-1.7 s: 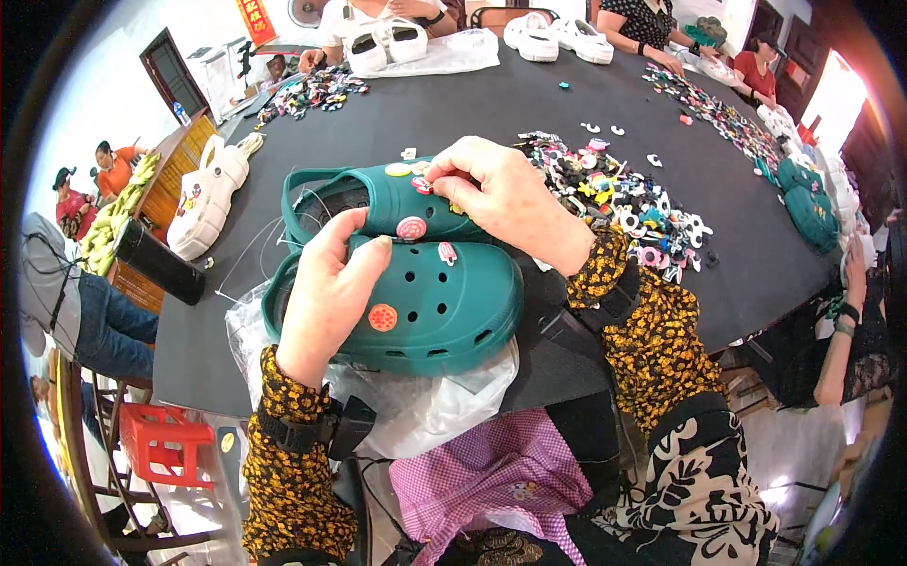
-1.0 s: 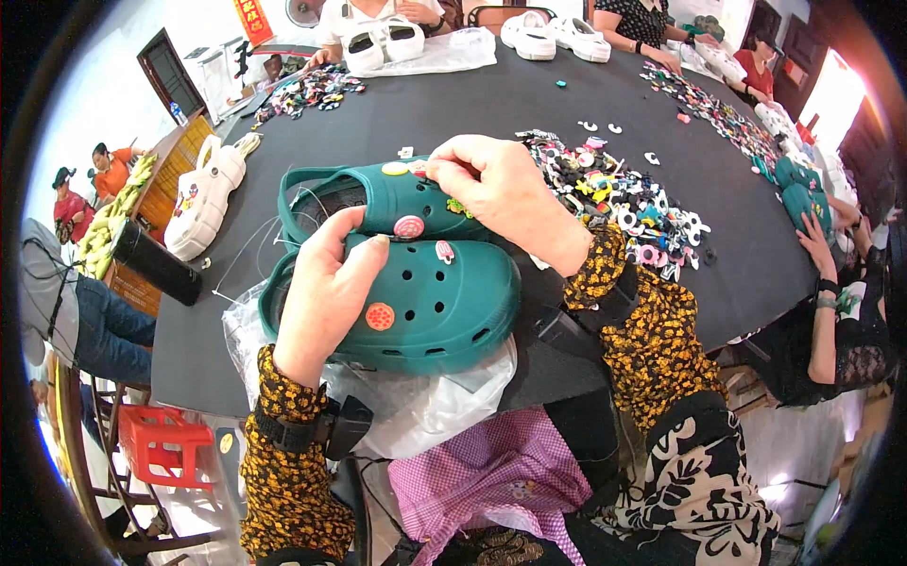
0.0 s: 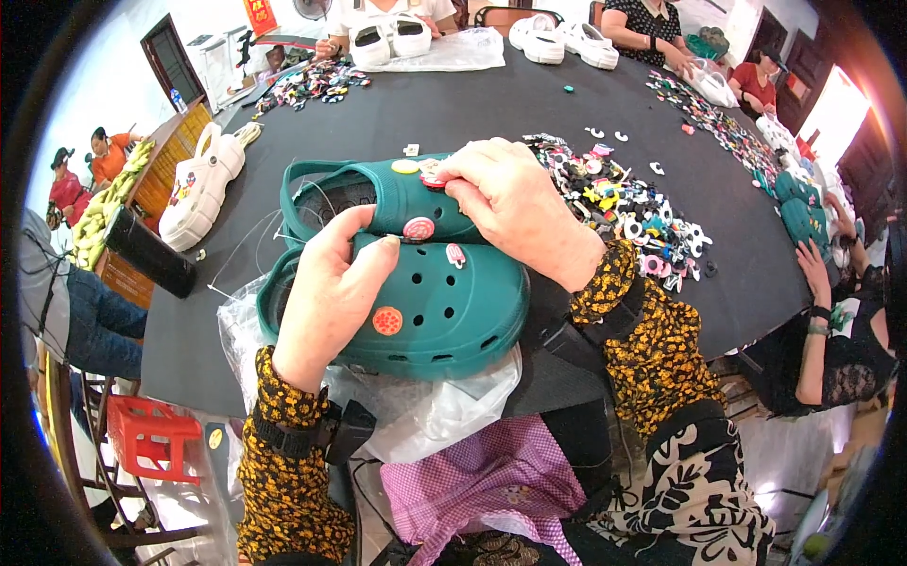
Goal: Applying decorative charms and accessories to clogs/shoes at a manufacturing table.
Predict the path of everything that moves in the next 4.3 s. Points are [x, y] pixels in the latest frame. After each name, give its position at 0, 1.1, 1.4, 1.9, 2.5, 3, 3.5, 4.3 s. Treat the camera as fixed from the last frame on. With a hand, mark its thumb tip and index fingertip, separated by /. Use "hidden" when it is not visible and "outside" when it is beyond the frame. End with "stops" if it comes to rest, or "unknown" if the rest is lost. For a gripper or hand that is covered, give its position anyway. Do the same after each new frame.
teal clog with orange charm: [417, 311] [414, 312] [417, 312] [414, 313] [405, 303] [398, 301] [400, 294] [409, 298]
left hand: [391, 242]/[387, 218] [382, 248]/[384, 226] [385, 248]/[391, 228] [390, 245]/[383, 218] [368, 238]/[358, 195] [340, 243]/[329, 250] [354, 229]/[363, 249] [372, 229]/[376, 251]
right hand: [451, 187]/[446, 183] [457, 205]/[445, 197] [445, 219]/[438, 204] [452, 207]/[437, 202] [584, 169]/[570, 152] [584, 228]/[578, 223] [584, 225]/[580, 217] [584, 225]/[585, 218]

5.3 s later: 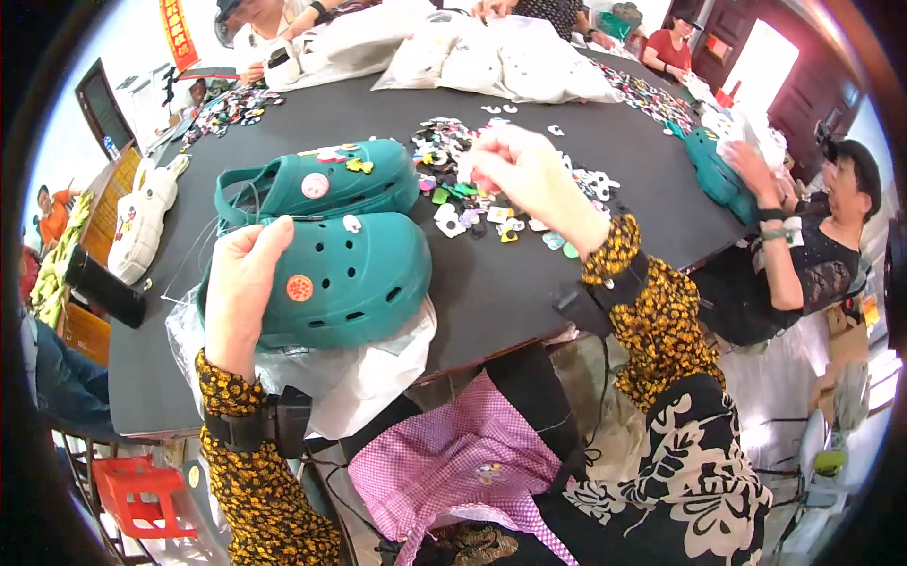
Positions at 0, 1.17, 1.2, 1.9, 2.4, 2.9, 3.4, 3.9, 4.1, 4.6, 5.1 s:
yellow-green fruit slice charm: hidden hidden hidden [525, 197] [524, 167] [360, 234] [319, 245] [315, 236] stops
left hand: [286, 221]/[293, 245] [282, 219]/[291, 238] [283, 219]/[292, 238] [280, 220]/[287, 241] [284, 219]/[289, 238] [290, 216]/[301, 243] [293, 215]/[304, 242] [296, 211]/[310, 241] [294, 212]/[310, 242] [295, 212]/[313, 238] [295, 209]/[315, 236]
right hand: [473, 159]/[471, 164] [501, 211]/[503, 204] [505, 207]/[506, 202] [531, 198]/[523, 193] [534, 174]/[531, 158] [382, 226]/[367, 219] [352, 242]/[342, 237] [344, 238]/[344, 228] [340, 242]/[342, 232] [351, 245]/[346, 240] [355, 254]/[344, 243]

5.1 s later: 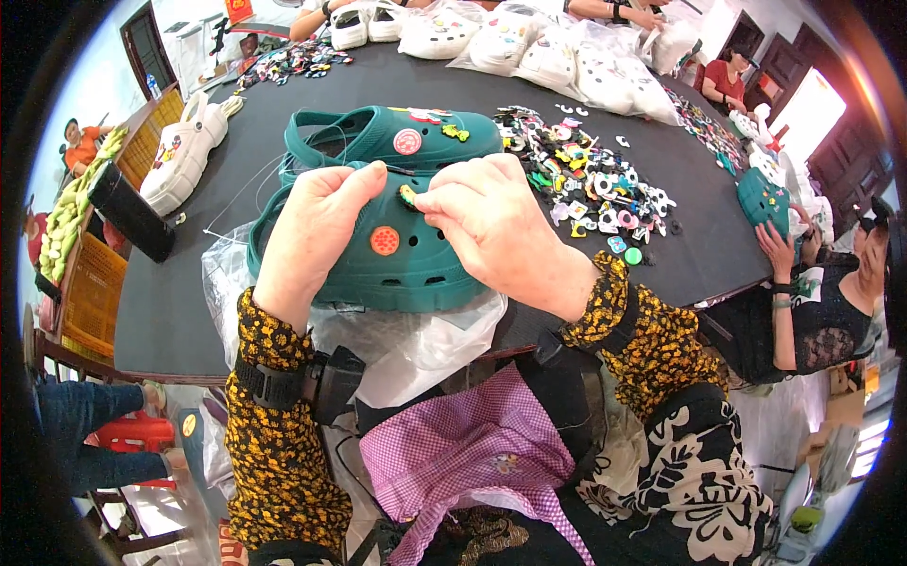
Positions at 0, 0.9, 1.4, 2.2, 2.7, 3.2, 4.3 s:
teal clog with orange charm: [391, 250] [395, 259] [400, 246] [394, 245] [376, 244] stops
left hand: [380, 163]/[393, 195] [381, 206]/[368, 226] [373, 194]/[386, 201] [331, 217]/[329, 199] [311, 204]/[314, 191] [307, 197]/[302, 184] [305, 199]/[306, 186]
right hand: [436, 221]/[428, 207] [444, 247]/[420, 219] [485, 211]/[442, 203] [676, 219]/[662, 206] [629, 235]/[620, 225] [640, 236]/[638, 230] [657, 229]/[650, 225]

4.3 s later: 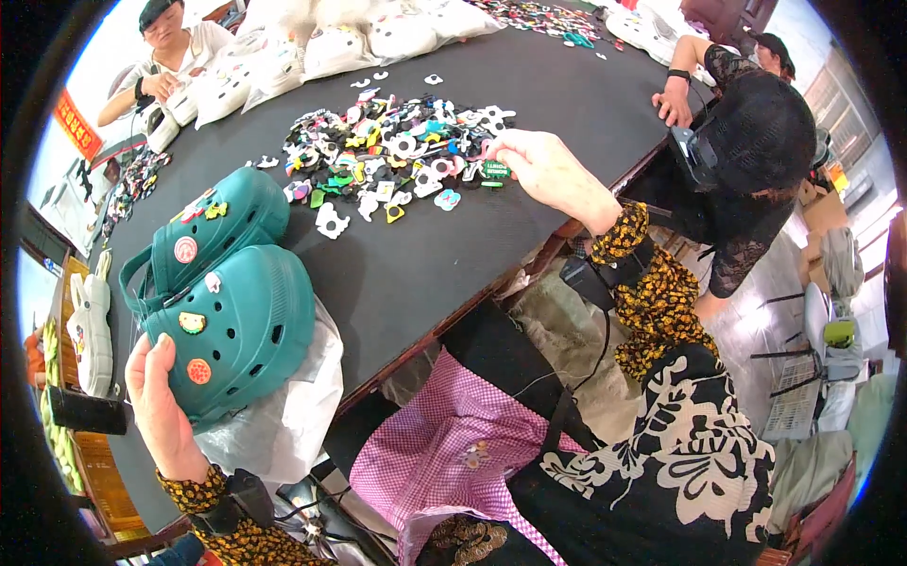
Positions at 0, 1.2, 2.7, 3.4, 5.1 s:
teal clog with orange charm: [230, 334] [226, 336] [217, 351] [208, 338] [206, 365]
dark green lettered charm: [495, 170] hidden hidden [537, 150] [537, 150]
left hand: [157, 342]/[157, 325] [156, 339]/[154, 324] [171, 332]/[178, 321] [108, 325]/[117, 315] unknown
right hand: [498, 153]/[491, 152] [453, 143]/[447, 136] [464, 162]/[463, 151] [566, 160]/[557, 150] [197, 344]/[154, 320]

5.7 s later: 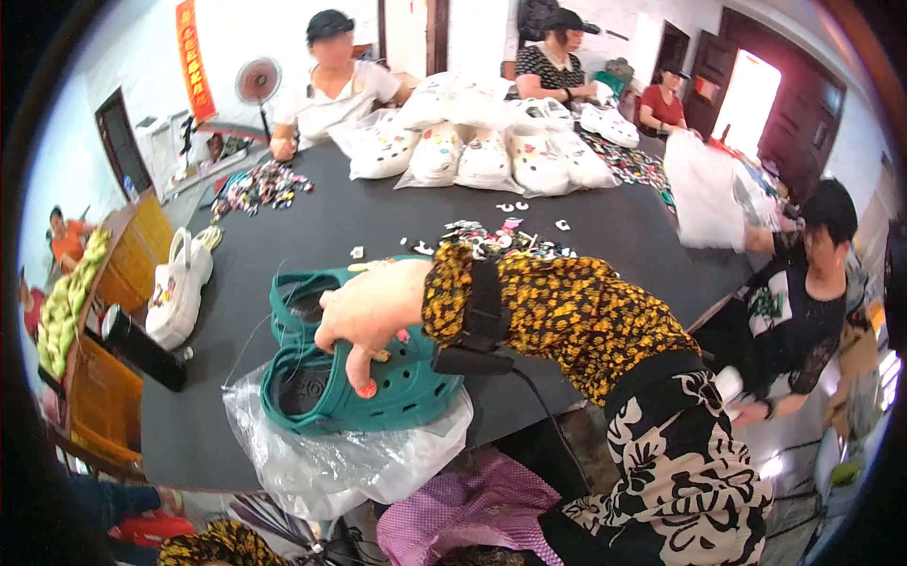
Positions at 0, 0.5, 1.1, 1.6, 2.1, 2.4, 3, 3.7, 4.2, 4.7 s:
teal clog with orange charm: [366, 391] [419, 354] [483, 378] [518, 382] [518, 382] [518, 382] [518, 382] [518, 382] [518, 382] [431, 389]
teal clog with pink charm: [319, 297] [356, 243] [413, 276] [440, 294] stops
clear plastic bag: [347, 460] [334, 442] [241, 407] [264, 251] [366, 320] [423, 317] [583, 275] [431, 298] [393, 291] [287, 323]
left hand: outside [335, 506]/[307, 446] [168, 435]/[168, 408] [168, 352]/[155, 320] [346, 339]/[336, 304] [371, 319]/[370, 294] [546, 365]/[529, 226] [339, 309]/[334, 281] [405, 347]/[310, 280] [232, 346]/[231, 298]
right hand: [370, 390]/[338, 350] [415, 364]/[400, 304] [469, 389]/[457, 338] [408, 337]/[382, 267] [454, 383]/[382, 275] [507, 303]/[491, 273] [560, 263]/[561, 244] [485, 316]/[506, 192] [407, 311]/[405, 246] [421, 358]/[399, 319]

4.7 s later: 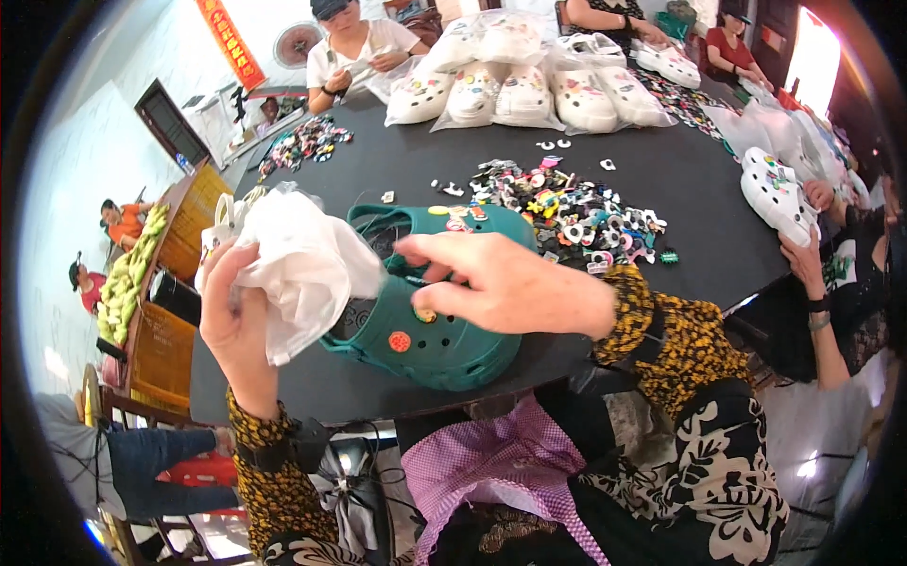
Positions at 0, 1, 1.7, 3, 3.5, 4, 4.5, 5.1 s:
teal clog with orange charm: [425, 340] [427, 331] [429, 330] [427, 329] [425, 328] [427, 316] [600, 148] [649, 144]
teal clog with pink charm: [446, 229] [446, 229] [446, 229] [390, 227] [394, 223] [432, 204] [679, 158] hidden
clear plastic bag: [300, 269] hidden [354, 283] [355, 295] [355, 295] [367, 258] [592, 69] hidden
left hand: [250, 292]/[245, 249] [388, 298]/[392, 299] [379, 320]/[386, 288] [338, 378]/[336, 369] stops
right hand: [422, 305]/[407, 262] [494, 358]/[465, 297] [493, 361]/[464, 295] [421, 315]/[378, 281] [419, 313]/[390, 283] [440, 293]/[418, 263] [624, 121]/[627, 106] [635, 84]/[639, 68]

